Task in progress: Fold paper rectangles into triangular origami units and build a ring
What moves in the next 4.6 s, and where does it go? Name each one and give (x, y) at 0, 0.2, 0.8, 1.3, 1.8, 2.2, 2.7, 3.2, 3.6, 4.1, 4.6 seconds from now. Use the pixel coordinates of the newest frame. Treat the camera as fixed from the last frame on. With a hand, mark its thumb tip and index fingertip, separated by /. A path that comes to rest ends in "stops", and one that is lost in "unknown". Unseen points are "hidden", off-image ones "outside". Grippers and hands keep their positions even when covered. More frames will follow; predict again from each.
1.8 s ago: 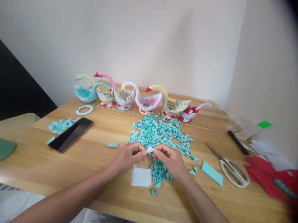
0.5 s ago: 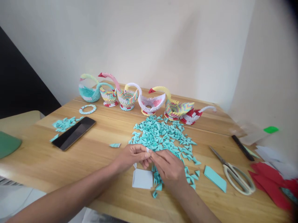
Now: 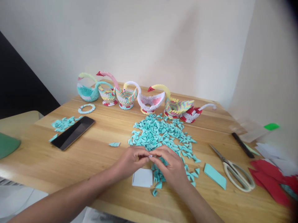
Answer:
left hand: (151, 158)/(152, 162) (150, 156)/(152, 162) (151, 155)/(149, 161) (152, 156)/(149, 160) (151, 159)/(152, 161) (151, 157)/(150, 160) (149, 158)/(149, 160) (130, 131)/(132, 129) (111, 119)/(114, 124) (125, 127)/(127, 132) (132, 160)/(132, 167)
right hand: (152, 156)/(150, 154) (154, 154)/(152, 155) (155, 152)/(155, 155) (155, 155)/(152, 157) (153, 157)/(153, 159) (154, 156)/(152, 159) (151, 156)/(150, 161) (155, 157)/(151, 158) (153, 161)/(148, 161) (153, 155)/(150, 154) (144, 165)/(141, 164)

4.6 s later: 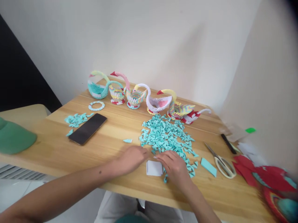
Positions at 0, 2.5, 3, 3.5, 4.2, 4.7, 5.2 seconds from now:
small white paper rectangle: (155, 168) (155, 168) (155, 168) (153, 171) (152, 171) (163, 163) (166, 145)
left hand: (145, 154)/(145, 161) (145, 143)/(155, 140) (147, 140)/(157, 134) (149, 167)/(158, 165) (146, 170)/(154, 167) (159, 164)/(161, 156) (166, 144)/(159, 149)

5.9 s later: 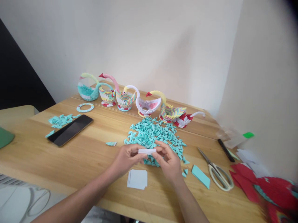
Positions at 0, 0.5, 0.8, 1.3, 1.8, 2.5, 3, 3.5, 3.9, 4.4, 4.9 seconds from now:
left hand: (147, 155)/(147, 155) (147, 155)/(146, 157) (147, 154)/(146, 157) (147, 154)/(144, 159) (150, 155)/(144, 158) (144, 145)/(142, 151) (145, 149)/(140, 156) (145, 153)/(144, 161) (145, 155)/(146, 163) (148, 159)/(149, 159) (147, 156)/(148, 162)
right hand: (153, 153)/(153, 143) (153, 152)/(150, 148) (153, 152)/(150, 149) (151, 154)/(148, 149) (151, 154)/(148, 149) (149, 153)/(148, 147) (154, 153)/(149, 147) (151, 156)/(148, 158) (151, 155)/(151, 158) (151, 155)/(148, 152) (151, 156)/(148, 155)

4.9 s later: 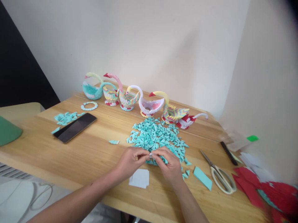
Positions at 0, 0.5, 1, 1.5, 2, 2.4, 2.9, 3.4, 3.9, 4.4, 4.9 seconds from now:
left hand: (149, 156)/(150, 161) (148, 156)/(151, 162) (153, 161)/(148, 167) (152, 157)/(148, 163) (150, 152)/(146, 152) (149, 149)/(147, 153) (147, 150)/(143, 158) (151, 156)/(147, 161) (149, 152)/(146, 157) stops
right hand: (153, 155)/(151, 155) (153, 156)/(151, 156) (154, 155)/(154, 160) (157, 154)/(155, 157) (157, 155)/(153, 150) (155, 156)/(149, 157) (153, 154)/(149, 155) (153, 153)/(153, 155) (149, 155)/(148, 146) (152, 153)/(151, 155) (154, 154)/(150, 154)

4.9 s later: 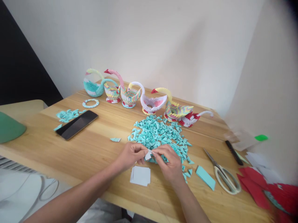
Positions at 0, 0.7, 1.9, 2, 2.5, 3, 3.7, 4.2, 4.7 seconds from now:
small white paper rectangle: (149, 155) (148, 156) (152, 152) (151, 149) (153, 151) (155, 149) (153, 150) (152, 152) (154, 149)
left hand: (151, 152)/(148, 156) (151, 150)/(148, 157) (150, 152)/(147, 159) (149, 148)/(146, 156) (149, 144)/(150, 155) (157, 147)/(152, 151) (158, 145)/(152, 150) (157, 148)/(152, 153) (156, 148)/(154, 153)
right hand: (155, 153)/(151, 153) (158, 154)/(149, 155) (159, 149)/(158, 153) (160, 150)/(157, 150) (158, 151)/(156, 153) (160, 148)/(155, 148) (161, 149)/(158, 149) (161, 153)/(155, 154) (159, 151)/(158, 153)

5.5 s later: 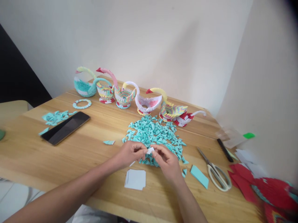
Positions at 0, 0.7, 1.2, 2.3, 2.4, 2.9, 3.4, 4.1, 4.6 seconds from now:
left hand: (148, 150)/(145, 159) (151, 157)/(149, 160) (150, 155)/(148, 155) (149, 153)/(146, 158) (149, 152)/(145, 157) (151, 153)/(146, 157) (152, 152)/(147, 157) (151, 149)/(147, 155) (150, 151)/(151, 153)
right hand: (153, 151)/(150, 147) (154, 152)/(153, 158) (157, 149)/(157, 158) (154, 151)/(153, 159) (155, 151)/(152, 157) (154, 151)/(152, 156) (152, 151)/(152, 157) (152, 155)/(146, 151) (155, 153)/(148, 148)

